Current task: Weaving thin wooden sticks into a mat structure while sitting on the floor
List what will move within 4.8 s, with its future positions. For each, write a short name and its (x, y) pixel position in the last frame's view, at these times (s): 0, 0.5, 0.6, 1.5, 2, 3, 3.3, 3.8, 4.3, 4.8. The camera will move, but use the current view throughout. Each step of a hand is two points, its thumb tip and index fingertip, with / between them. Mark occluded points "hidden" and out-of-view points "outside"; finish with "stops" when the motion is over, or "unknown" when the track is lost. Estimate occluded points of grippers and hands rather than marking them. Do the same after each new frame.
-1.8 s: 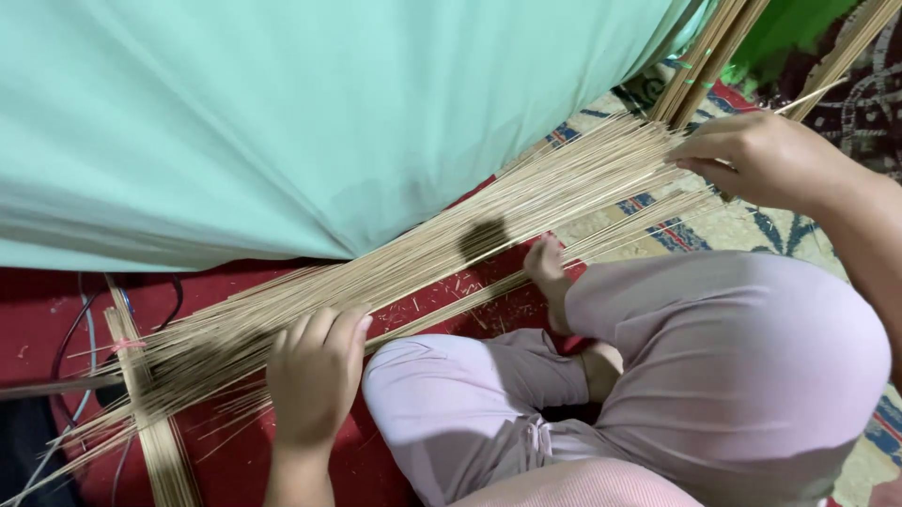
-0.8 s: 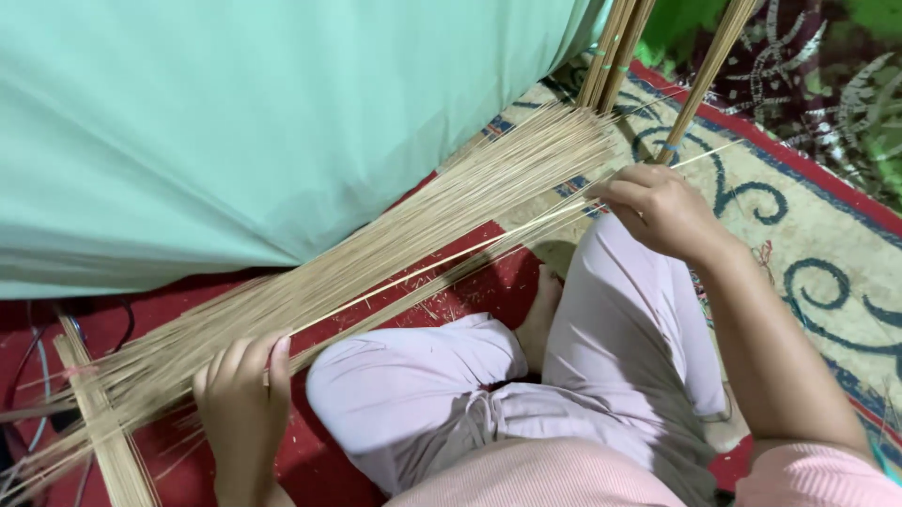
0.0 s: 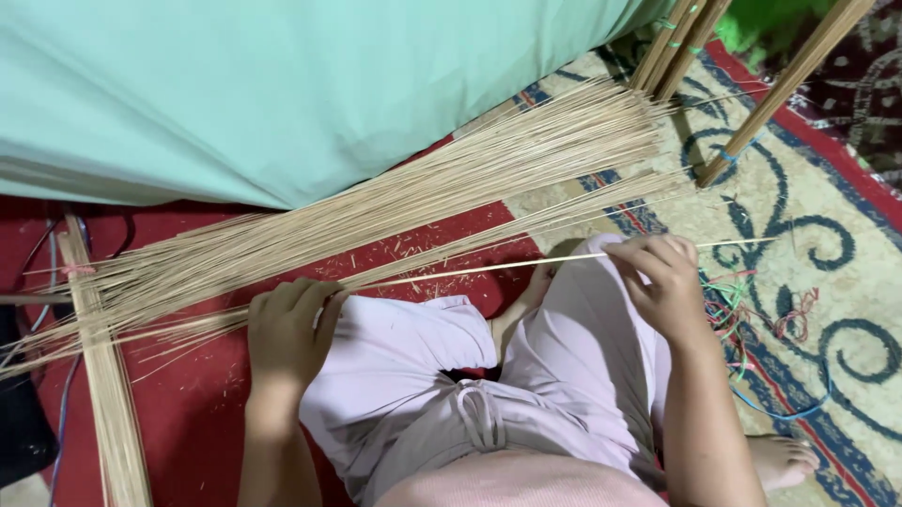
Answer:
single thin wooden stick: (402, 280) (379, 291) (373, 280) hidden hidden hidden hidden hidden hidden hidden
single thin wooden stick: hidden hidden hidden hidden hidden hidden hidden (414, 214) (357, 274) (354, 281)
left hand: (346, 294)/(339, 289) (320, 311)/(316, 307) (341, 293)/(336, 294) (363, 281)/(363, 272) (372, 284)/(369, 273) (373, 234)/(373, 231) (371, 226)/(372, 221) (380, 232)/(377, 227) (349, 279)/(346, 276) (351, 294)/(339, 287)
right hand: (615, 259)/(606, 251) (607, 250)/(598, 243) (580, 235)/(572, 232) (566, 222)/(570, 208) (569, 227)/(563, 213) (528, 180)/(530, 180) (529, 177)/(528, 176) (516, 191)/(521, 193) (509, 234)/(509, 227) (489, 238)/(480, 229)

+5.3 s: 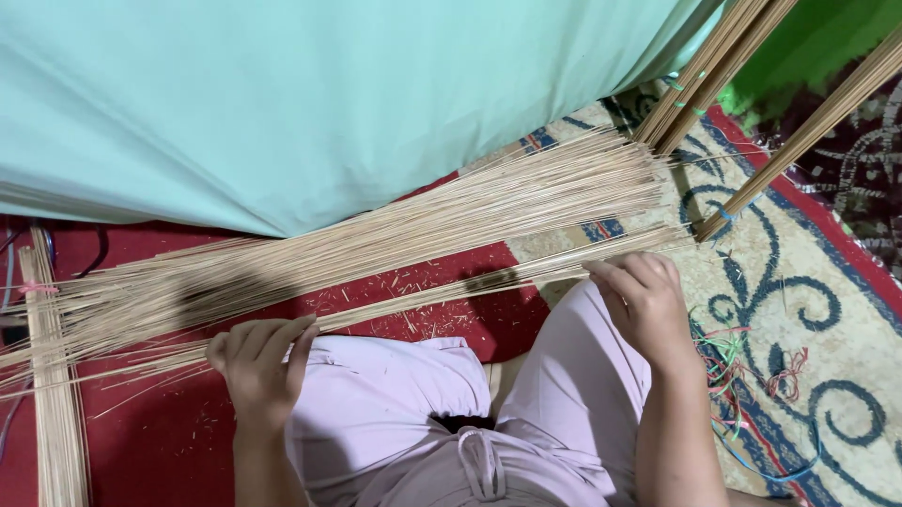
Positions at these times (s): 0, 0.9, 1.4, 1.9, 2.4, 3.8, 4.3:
single thin wooden stick: (374, 314) (361, 341) (365, 328) (366, 305) (374, 306) (382, 332) (379, 348)
left hand: (313, 327)/(310, 320) (383, 340)/(380, 337) (337, 336)/(331, 331) (348, 314)/(346, 307) (356, 315)/(354, 310) (373, 338)/(375, 329) (341, 356)/(343, 345)
right hand: (595, 278)/(587, 263) (529, 301)/(524, 299) (579, 280)/(575, 274) (545, 271)/(540, 269) (536, 271)/(530, 268) (494, 307)/(480, 306) (512, 325)/(508, 318)

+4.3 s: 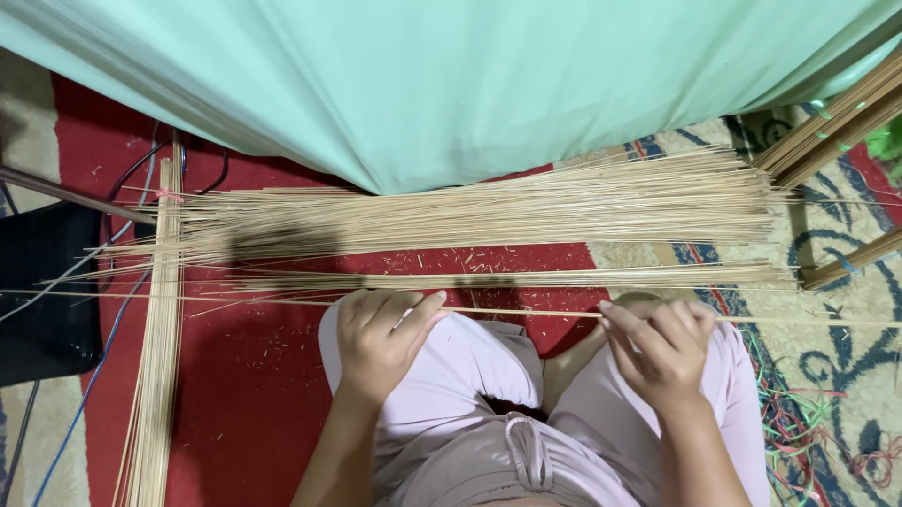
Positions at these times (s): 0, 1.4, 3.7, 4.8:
single thin wooden stick: (472, 310) (488, 347) (490, 324) (486, 327)
left hand: (438, 309)/(441, 298) (442, 342)/(454, 339) (379, 326)/(385, 328) (417, 331)/(422, 338)
right hand: (606, 319)/(604, 311) (639, 342)/(639, 343) (798, 322)/(800, 310) (466, 335)/(454, 316)

